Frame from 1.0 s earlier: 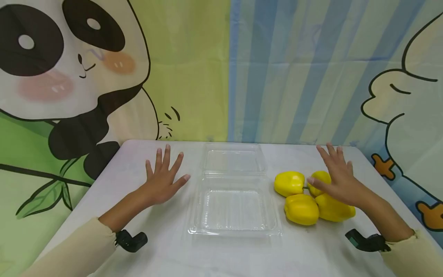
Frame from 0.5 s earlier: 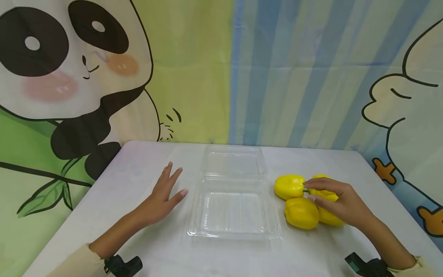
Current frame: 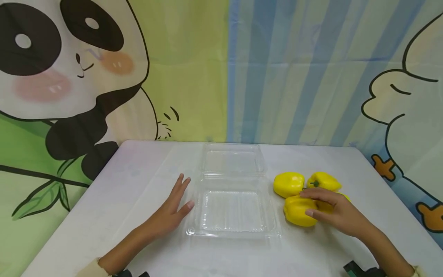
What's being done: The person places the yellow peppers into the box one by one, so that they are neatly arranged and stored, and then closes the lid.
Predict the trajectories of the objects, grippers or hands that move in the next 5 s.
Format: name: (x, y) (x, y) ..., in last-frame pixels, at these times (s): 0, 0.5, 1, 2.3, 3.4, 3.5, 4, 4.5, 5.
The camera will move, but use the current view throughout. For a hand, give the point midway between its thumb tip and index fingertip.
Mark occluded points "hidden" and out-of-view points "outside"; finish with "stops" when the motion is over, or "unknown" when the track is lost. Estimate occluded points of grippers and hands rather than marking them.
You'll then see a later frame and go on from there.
yellow bell pepper: (300, 211) (301, 211) (300, 211) (300, 210) (283, 201) (280, 202) (263, 206) (244, 208) (234, 212)
left hand: (189, 189) (198, 204) (204, 212) stops
right hand: (301, 204) (299, 212) (299, 211) (297, 211) (284, 202) (280, 203) (263, 205) (242, 208) (232, 211)

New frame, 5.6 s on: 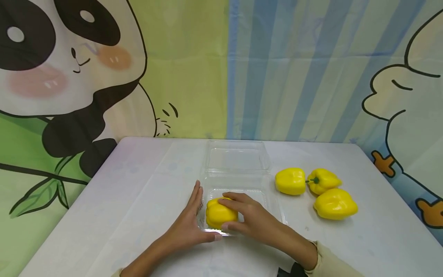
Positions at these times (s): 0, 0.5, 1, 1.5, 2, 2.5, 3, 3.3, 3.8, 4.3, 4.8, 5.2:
right hand: (219, 216) (213, 217) (212, 216) (212, 216) (214, 208) (227, 194) (245, 190) (255, 185) (273, 172) (281, 168) (284, 172) (284, 178)

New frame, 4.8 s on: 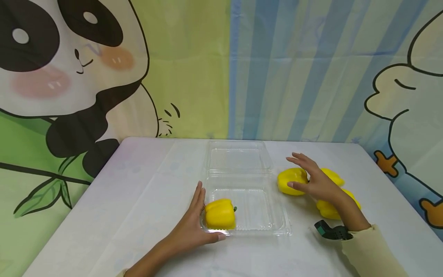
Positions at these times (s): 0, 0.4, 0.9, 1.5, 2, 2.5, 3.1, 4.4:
yellow bell pepper: (292, 182) (292, 182) (292, 180) (293, 168) (284, 166) (272, 169) (254, 174) (224, 184)
right hand: (286, 171) (287, 178) (288, 174) (293, 163) (284, 162) (272, 164) (253, 167) (219, 179)

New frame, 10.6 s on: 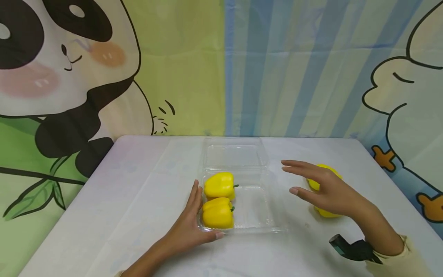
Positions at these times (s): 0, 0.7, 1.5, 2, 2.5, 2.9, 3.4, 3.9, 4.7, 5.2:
yellow bell pepper: (332, 206) (332, 206) (336, 203) (336, 202) (332, 199) (325, 196) (314, 193) (301, 195) (270, 199) (262, 205)
right hand: (285, 181) (323, 194) (336, 208) (338, 204) (334, 199) (328, 197) (319, 195) (307, 195) (278, 200) (267, 205)

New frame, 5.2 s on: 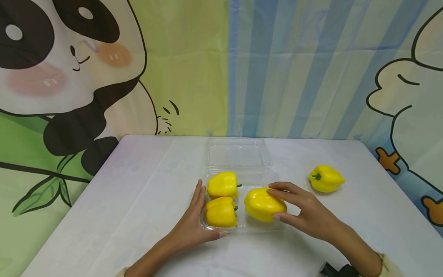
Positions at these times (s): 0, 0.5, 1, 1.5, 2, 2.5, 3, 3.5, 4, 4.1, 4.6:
yellow bell pepper: (265, 205) (260, 209) (258, 211) stops
right hand: (270, 205) (263, 211) (259, 214) (256, 215) (258, 215) (274, 204) (302, 184) (312, 175) (315, 176) (315, 177) (317, 179)

